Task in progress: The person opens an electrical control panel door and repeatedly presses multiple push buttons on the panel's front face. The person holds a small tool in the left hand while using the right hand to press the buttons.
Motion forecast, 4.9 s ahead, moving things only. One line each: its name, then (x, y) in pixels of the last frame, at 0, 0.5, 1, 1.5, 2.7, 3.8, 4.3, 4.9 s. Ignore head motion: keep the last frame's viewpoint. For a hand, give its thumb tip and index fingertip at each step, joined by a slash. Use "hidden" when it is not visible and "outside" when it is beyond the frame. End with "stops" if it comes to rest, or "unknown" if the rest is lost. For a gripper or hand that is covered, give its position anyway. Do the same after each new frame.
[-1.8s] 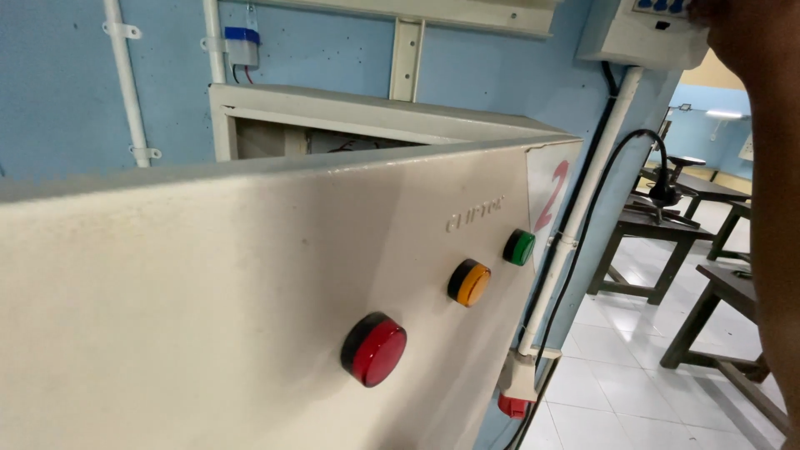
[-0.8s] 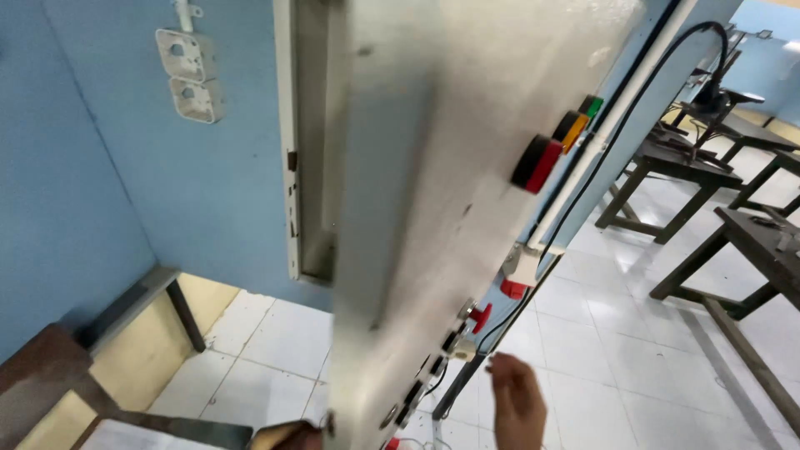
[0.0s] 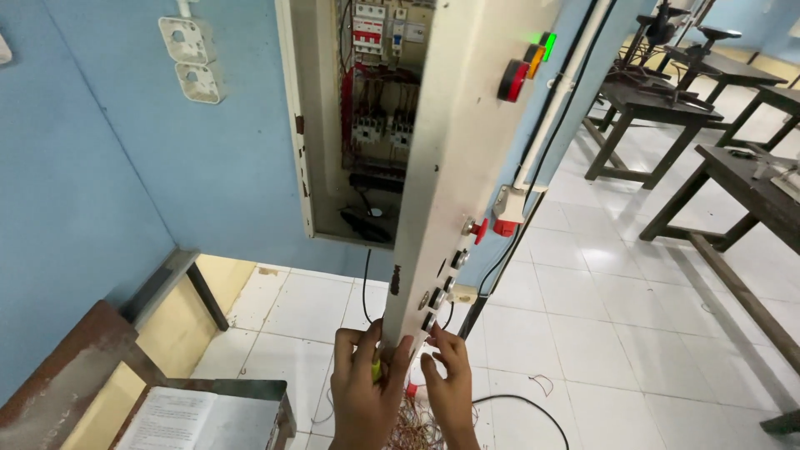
cream control panel door: (460, 181) (462, 172) (461, 175) (455, 173) stops
right hand: (430, 354)/(432, 323) (439, 327)/(454, 288) (426, 353)/(444, 310) (437, 352)/(435, 325) (453, 321)/(464, 263) (470, 241)/(477, 218) (474, 233)/(480, 222) (427, 346)/(434, 325)

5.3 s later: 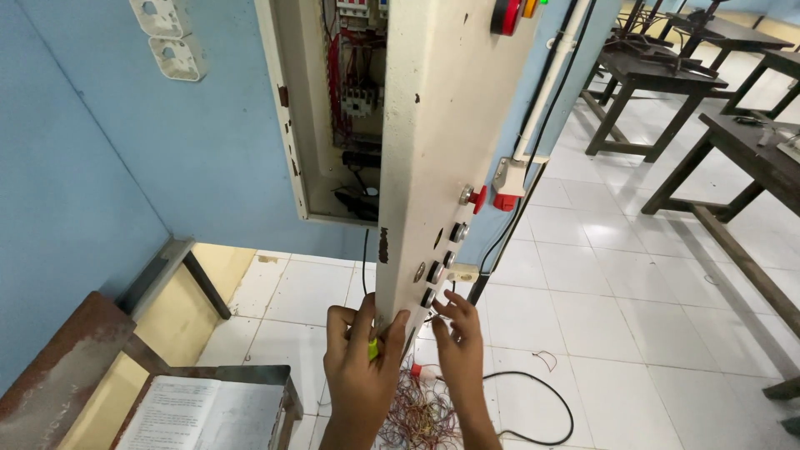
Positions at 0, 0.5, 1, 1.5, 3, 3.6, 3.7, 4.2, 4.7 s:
cream control panel door: (448, 140) (450, 144) (443, 141) (449, 144) (448, 146) (420, 139) (426, 142) (429, 144) (436, 147)
small screwdriver with yellow-green handle: (372, 346) (376, 347) (371, 345) (380, 349) (376, 357) (354, 346) (363, 344) (368, 343) (371, 344)
left hand: (404, 324)/(382, 297) (406, 324)/(384, 298) (403, 323)/(378, 297) (410, 327)/(386, 300) (408, 333)/(383, 319) (380, 322)/(357, 305) (388, 319)/(365, 301) (394, 318)/(372, 304) (399, 320)/(380, 303)
right hand: (437, 315)/(433, 300) (458, 276)/(463, 233) (467, 273)/(460, 236) (450, 302)/(454, 263) (435, 300)/(472, 247) (437, 286)/(451, 249) (435, 294)/(457, 254) (462, 285)/(480, 258) (432, 306)/(464, 258)

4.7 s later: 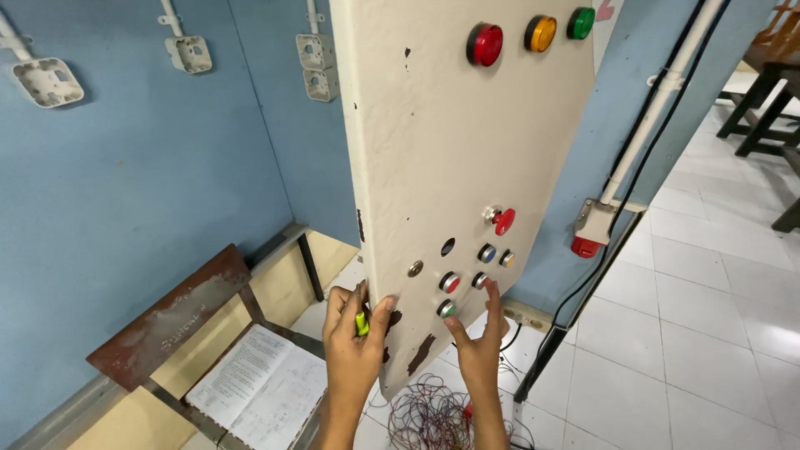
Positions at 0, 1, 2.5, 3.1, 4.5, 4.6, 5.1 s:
small screwdriver with yellow-green handle: (361, 318) (356, 310) (354, 304) (356, 306) (350, 289) stops
left hand: (388, 304)/(381, 288) (383, 298)/(376, 286) (378, 293)/(375, 290) (378, 292)/(375, 286) (370, 280)/(368, 264) stops
right hand: (447, 317)/(495, 284) (460, 307)/(503, 256) (483, 234)/(496, 205) (487, 220)/(499, 225) (461, 309)/(478, 277) (465, 292)/(491, 254) (471, 279)/(479, 247)

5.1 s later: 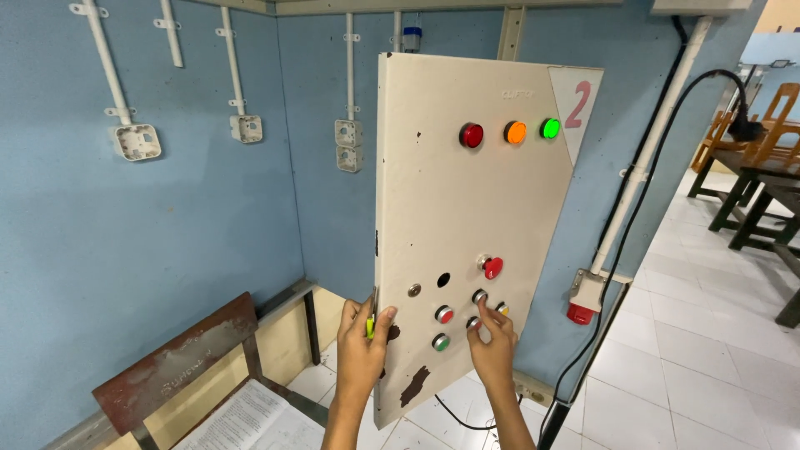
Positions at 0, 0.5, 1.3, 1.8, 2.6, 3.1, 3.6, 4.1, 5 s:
cream control panel door: (460, 221) (458, 217) (464, 221) (460, 219) (468, 212) (454, 186) (477, 180) stops
small screwdriver with yellow-green handle: (371, 319) (368, 316) (374, 326) (368, 324) (372, 321) (364, 231) (388, 208) stops
left hand: (388, 312)/(387, 300) (387, 309)/(384, 296) (391, 318)/(383, 300) (387, 316)/(379, 296) (390, 312)/(383, 294) (374, 228)/(370, 228) (396, 206)/(394, 211) stops
right hand: (472, 328)/(480, 299) (455, 358)/(480, 324) (491, 286)/(514, 260) (481, 272)/(485, 253) (478, 269)/(502, 254) (429, 290)/(442, 269) (412, 303)/(422, 270) (419, 289)/(427, 263) (447, 291)/(458, 266)

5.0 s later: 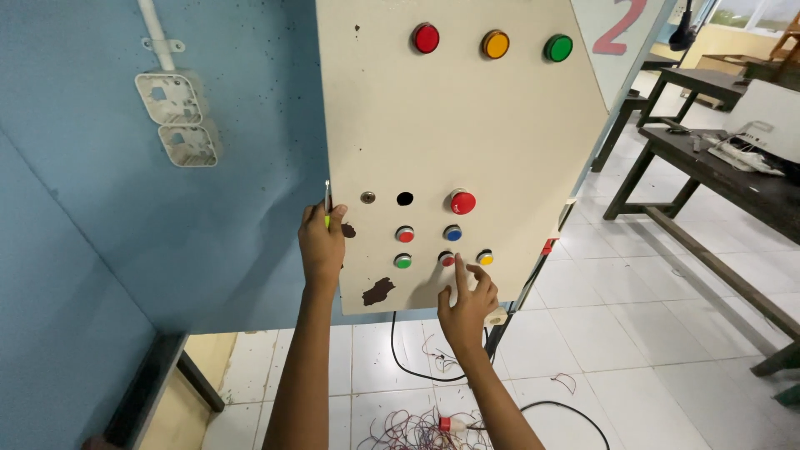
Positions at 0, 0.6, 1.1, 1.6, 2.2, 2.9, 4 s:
right hand: (449, 290)/(454, 256) (418, 291)/(406, 264) (423, 296)/(406, 266) (434, 276)/(450, 240) (451, 232)/(471, 201) (457, 209)/(461, 182) (400, 268)/(460, 240)

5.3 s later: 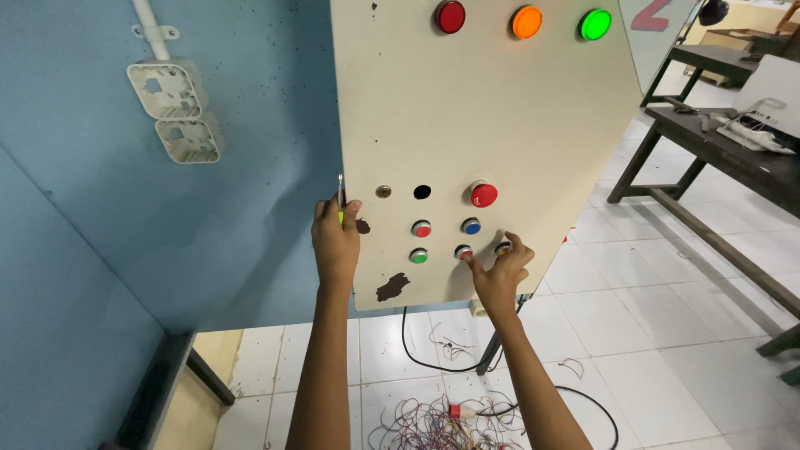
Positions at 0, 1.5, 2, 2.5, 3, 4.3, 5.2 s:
right hand: (462, 257)/(509, 234) (451, 270)/(434, 244) (440, 280)/(441, 237) (450, 302)/(458, 265) (479, 198)/(490, 179) (415, 265)/(472, 230) (416, 277)/(462, 242)

